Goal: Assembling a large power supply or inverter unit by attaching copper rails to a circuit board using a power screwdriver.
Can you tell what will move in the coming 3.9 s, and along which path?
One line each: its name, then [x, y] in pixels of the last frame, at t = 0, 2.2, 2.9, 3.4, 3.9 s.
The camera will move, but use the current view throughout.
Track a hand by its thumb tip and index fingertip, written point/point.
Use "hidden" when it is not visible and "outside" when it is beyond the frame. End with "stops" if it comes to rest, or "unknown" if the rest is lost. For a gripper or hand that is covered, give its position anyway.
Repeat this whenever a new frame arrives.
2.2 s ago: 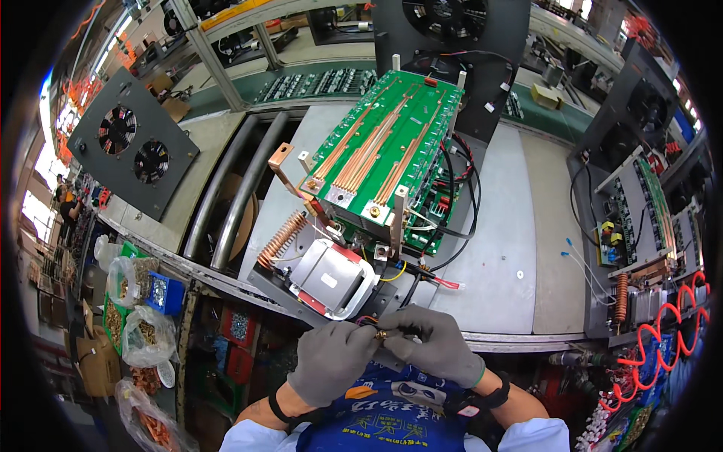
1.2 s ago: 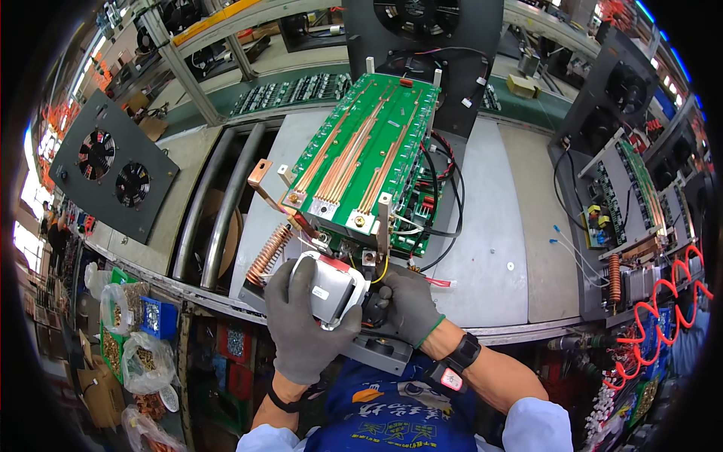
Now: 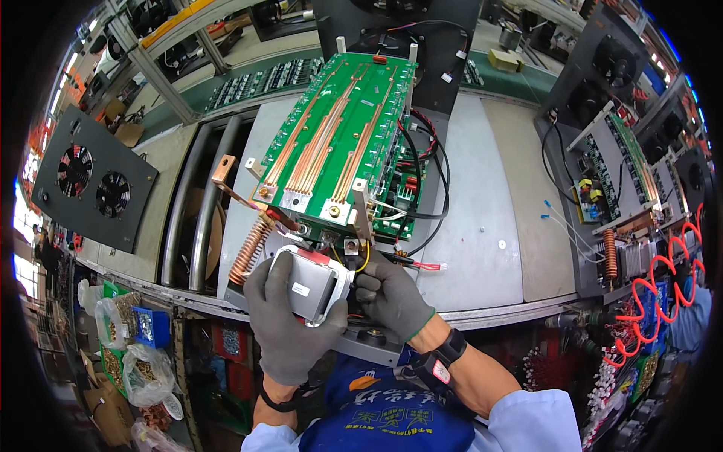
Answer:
black sleeved cable with white connector: hidden hidden hidden [603, 430] [610, 350]
thin wire bunch with ring terminals: [363, 263] [323, 236] hidden hidden [339, 240]
left hand: [330, 304]/[287, 256] [313, 229]/[326, 219] [303, 218]/[315, 209] [311, 220]/[323, 212] [372, 257]/[372, 247]
right hand: [362, 266]/[355, 254] [505, 328]/[507, 314] [596, 430]/[594, 433] [614, 432]/[612, 433] [609, 385]/[613, 362]

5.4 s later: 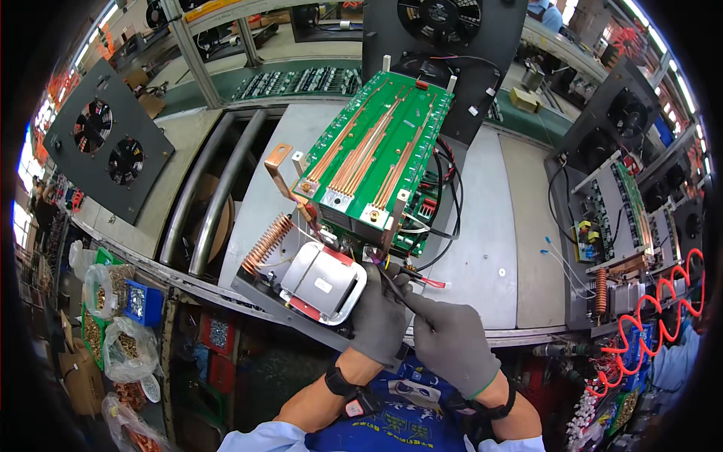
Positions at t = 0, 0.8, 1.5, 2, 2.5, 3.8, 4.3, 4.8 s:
black sleeved cable with white connector: [401, 296] [398, 310] [403, 311] [399, 311] [396, 312] [405, 314] [411, 323] [414, 332]
small screw: hidden [491, 256] [491, 256] [491, 256] [491, 256] [463, 274] hidden hidden
right hand: [422, 316]/[410, 295] [419, 336]/[414, 312] [423, 335]/[418, 311] [413, 334]/[411, 314] [410, 333]/[411, 329] [469, 274]/[467, 268] [380, 264]/[379, 255] [381, 262]/[382, 260]

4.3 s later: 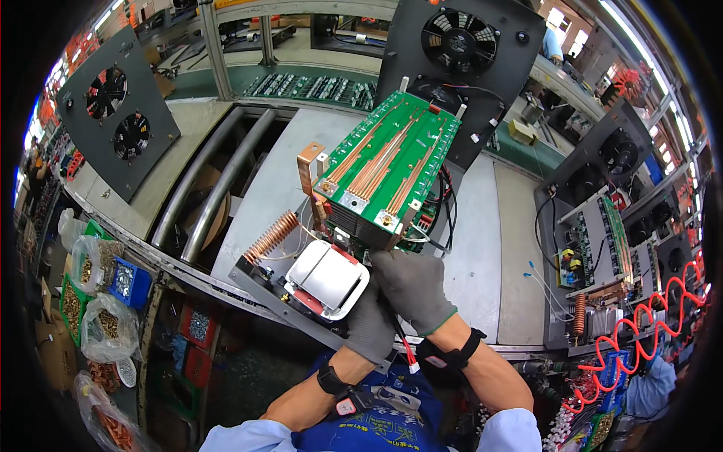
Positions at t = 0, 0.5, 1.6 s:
small metal washer: [480, 287] [480, 287] [473, 271]
right hand: [378, 269]/[379, 261] [378, 268]/[379, 266] [471, 274]/[471, 270]

